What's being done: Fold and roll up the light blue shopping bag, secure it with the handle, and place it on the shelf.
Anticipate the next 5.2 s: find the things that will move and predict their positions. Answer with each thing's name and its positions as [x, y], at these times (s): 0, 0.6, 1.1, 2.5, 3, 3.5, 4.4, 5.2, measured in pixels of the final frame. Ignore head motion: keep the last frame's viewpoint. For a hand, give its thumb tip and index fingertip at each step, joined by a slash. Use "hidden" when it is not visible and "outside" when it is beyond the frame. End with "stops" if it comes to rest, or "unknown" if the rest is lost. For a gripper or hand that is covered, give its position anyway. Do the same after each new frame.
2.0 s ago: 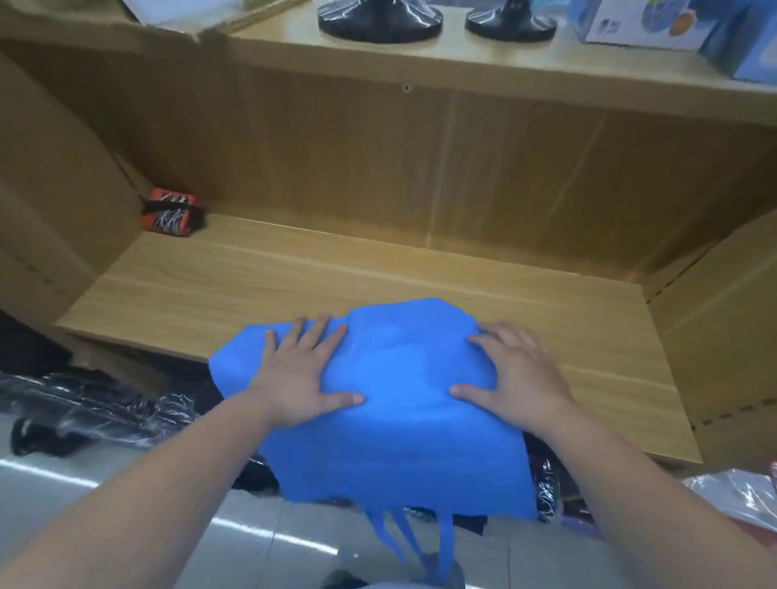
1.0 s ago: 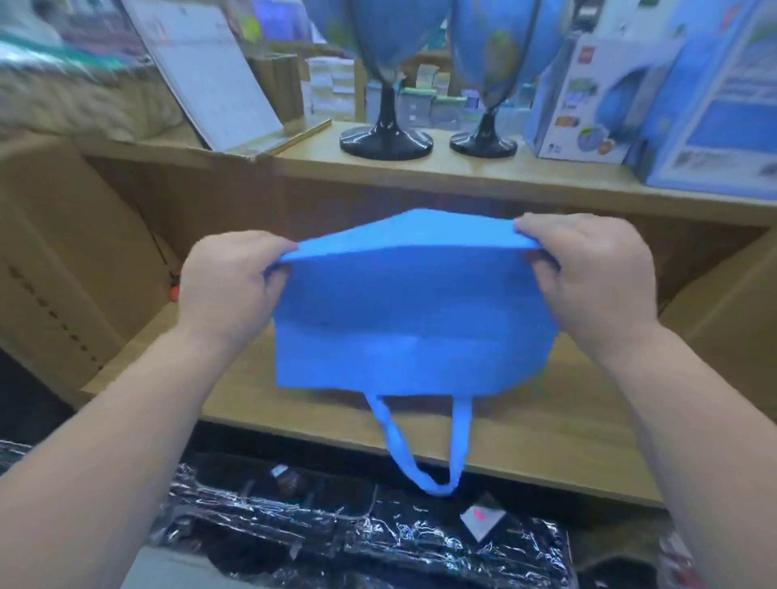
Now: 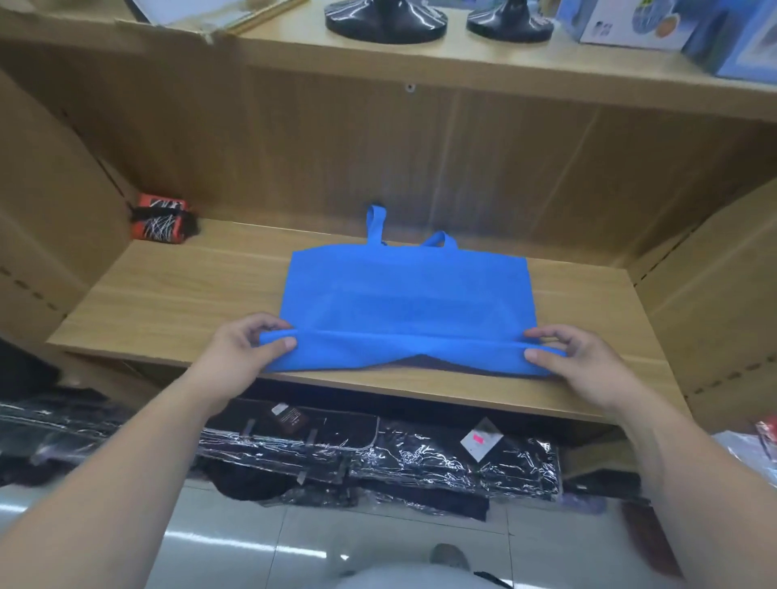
light blue shopping bag: [409, 310] [412, 324] [427, 327] [396, 316] [398, 318] [400, 317] [400, 318] [388, 318]
left hand: [296, 340]/[293, 331] [300, 310]/[298, 305] [317, 307]/[317, 302] [294, 318]/[302, 313] [292, 358]/[291, 327] [291, 297]/[277, 291] [321, 312]/[314, 302] [302, 322]/[280, 302]
right hand: [516, 352]/[519, 340] [506, 336]/[515, 336] [519, 338]/[524, 331] [485, 323]/[480, 318] [504, 364]/[494, 331] [503, 296]/[510, 304] [427, 324]/[414, 305] [407, 336]/[386, 314]

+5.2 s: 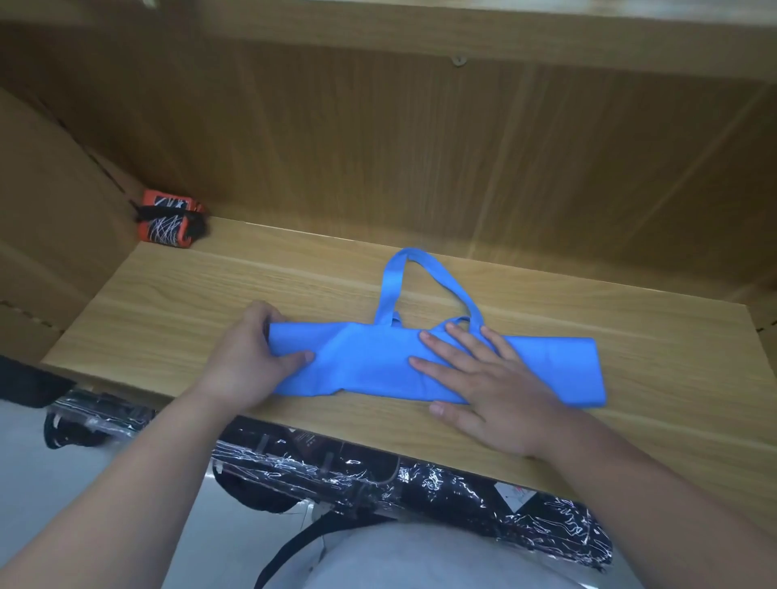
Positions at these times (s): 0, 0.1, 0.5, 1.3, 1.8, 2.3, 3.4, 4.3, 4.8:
light blue shopping bag: [413, 363] [413, 365] [395, 362] [354, 342] [415, 337] [430, 339] [436, 369] [440, 393] [436, 381]
left hand: [310, 357]/[285, 332] [308, 354]/[285, 314] [283, 326]/[286, 327] [259, 280]/[260, 273] [382, 296]/[395, 268] [480, 396]/[474, 358] [438, 464]/[433, 405] [423, 384]/[419, 368] [413, 343]/[411, 338]
right hand: [434, 401]/[411, 356] [434, 404]/[409, 359] [410, 428]/[396, 365] [375, 422]/[359, 362] [488, 401]/[477, 373] [507, 397]/[508, 355] [470, 452]/[457, 422] [459, 398]/[462, 381] [447, 354]/[468, 353]

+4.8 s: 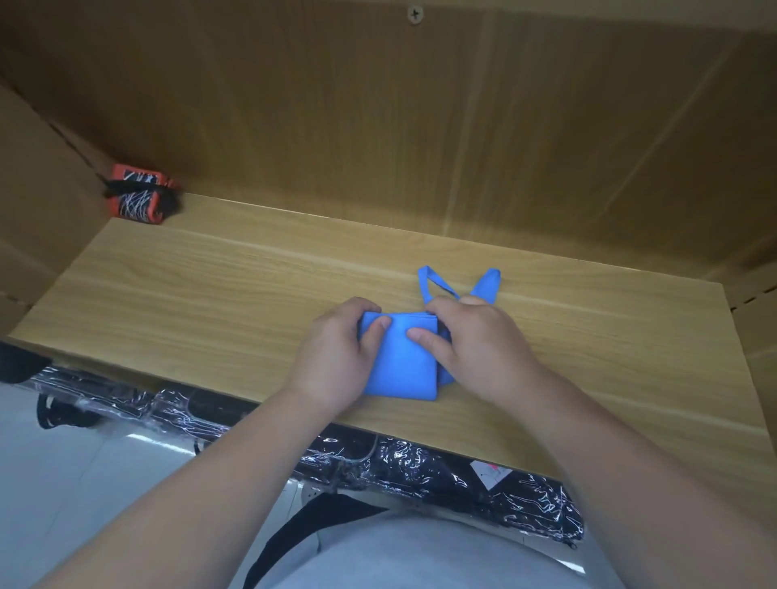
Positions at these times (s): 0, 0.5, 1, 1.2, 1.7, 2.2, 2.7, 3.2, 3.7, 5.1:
light blue shopping bag: [401, 356] [402, 357] [403, 370] [401, 372] [411, 380] [372, 331] [363, 357] [361, 265] [386, 320] [423, 363]
left hand: [378, 318]/[378, 314] [390, 312]/[375, 319] [405, 332]/[379, 331] [409, 330]/[379, 310] [409, 339]/[396, 325] [367, 289]/[361, 286] [363, 317]/[345, 313] [333, 216]/[341, 214] [374, 268]/[401, 263] [426, 350]/[423, 314]
right hand: [411, 329]/[434, 328] [413, 328]/[422, 315] [404, 339]/[419, 333] [413, 337]/[420, 327] [435, 332]/[422, 344] [462, 363]/[488, 368] [532, 312]/[519, 308] [486, 383]/[474, 346] [506, 394]/[462, 303] [517, 265]/[439, 310]

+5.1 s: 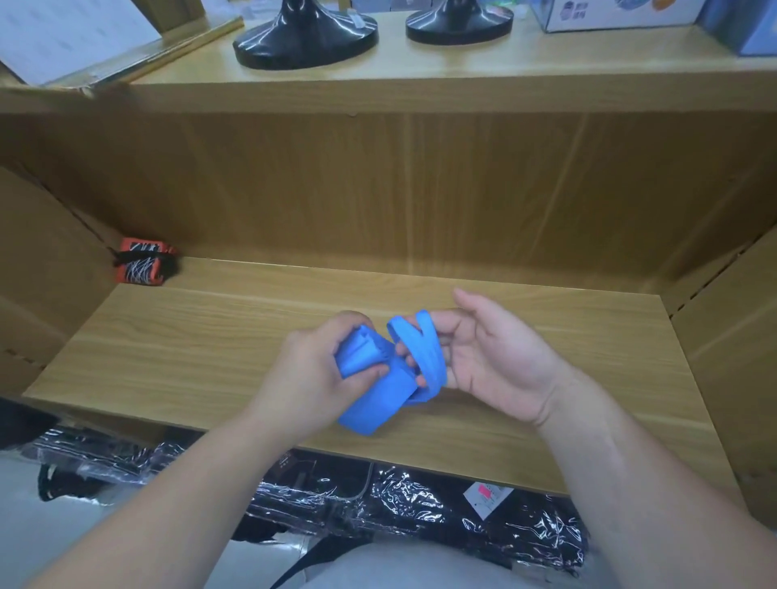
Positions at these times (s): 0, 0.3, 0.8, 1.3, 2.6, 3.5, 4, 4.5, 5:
light blue shopping bag: [379, 381] [365, 399] [380, 400] [386, 401] [382, 401] [361, 394] [384, 399] [374, 398] [366, 387]
left hand: [384, 372]/[376, 339] [386, 369]/[374, 349] [386, 373]/[364, 352] [384, 383]/[371, 400] [368, 364]/[369, 391] [354, 355]/[360, 348] [375, 367]/[383, 373] [360, 354]/[371, 363] [347, 344]/[379, 350]
right hand: [445, 291]/[390, 335] [407, 354]/[381, 336] [418, 385]/[412, 379] [395, 405]/[394, 378] [429, 371]/[422, 373] [375, 349]/[381, 381] [399, 340]/[405, 374] [395, 343]/[384, 352] [382, 356]/[383, 337]

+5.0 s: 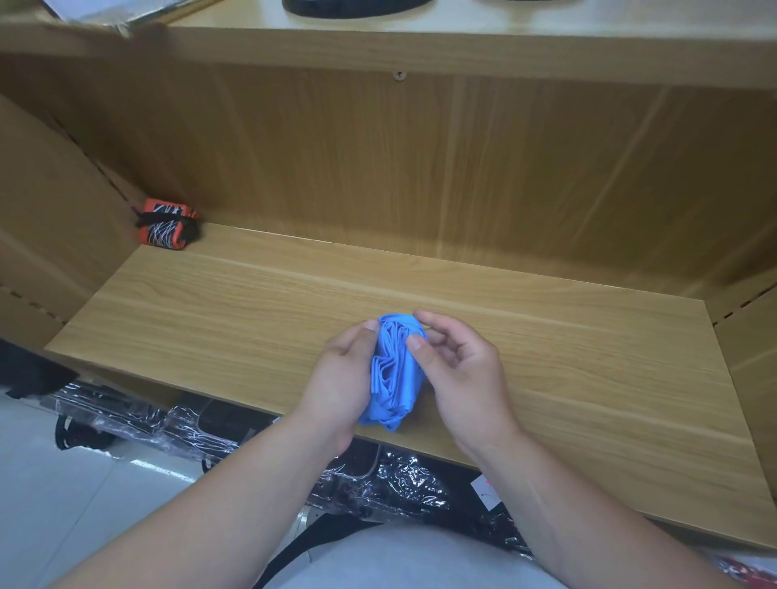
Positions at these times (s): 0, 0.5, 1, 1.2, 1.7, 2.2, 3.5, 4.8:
light blue shopping bag: [395, 370] [394, 378] [386, 363] [383, 360] [316, 350] [276, 298] [319, 251] [319, 251]
left hand: [373, 324]/[405, 333] [370, 330]/[396, 343] [351, 321]/[366, 309] [366, 323]/[375, 302] [301, 313]/[295, 318] [260, 287]/[260, 266] [425, 411]/[437, 380] outside
right hand: [409, 340]/[411, 320] [419, 329]/[407, 333] [416, 326]/[401, 329] [393, 356]/[391, 319] [330, 312]/[328, 294] [294, 292]/[318, 286] [528, 496]/[543, 503] outside

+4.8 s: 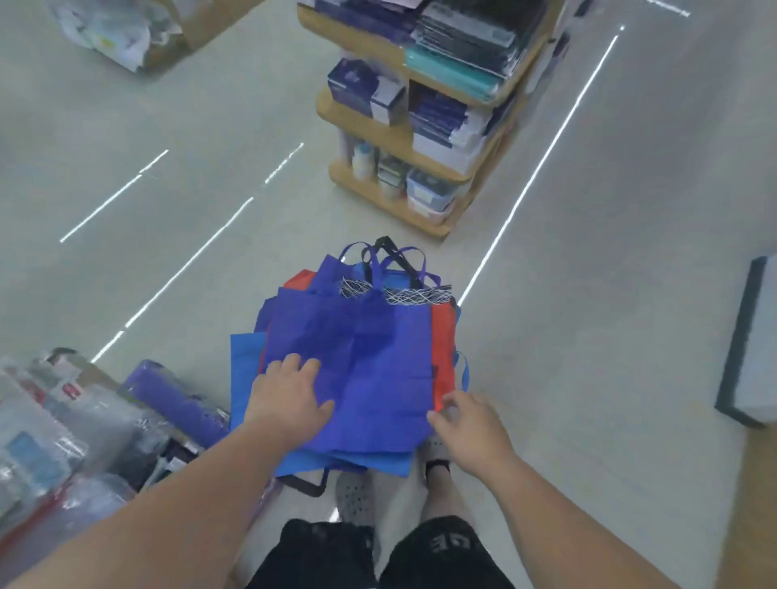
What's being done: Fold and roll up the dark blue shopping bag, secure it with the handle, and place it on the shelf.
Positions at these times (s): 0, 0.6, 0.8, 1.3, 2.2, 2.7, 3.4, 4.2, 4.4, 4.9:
dark blue shopping bag: [352, 368] [356, 368] [358, 378] [350, 351] outside hidden hidden hidden hidden hidden
left hand: [335, 396]/[317, 359] [317, 369]/[283, 336] [306, 362]/[271, 339] [252, 349]/[259, 355] unknown
right hand: [430, 415]/[440, 405] [410, 359]/[419, 355] [409, 352]/[413, 353] [433, 326]/[424, 328] [143, 473]/[89, 506] unknown

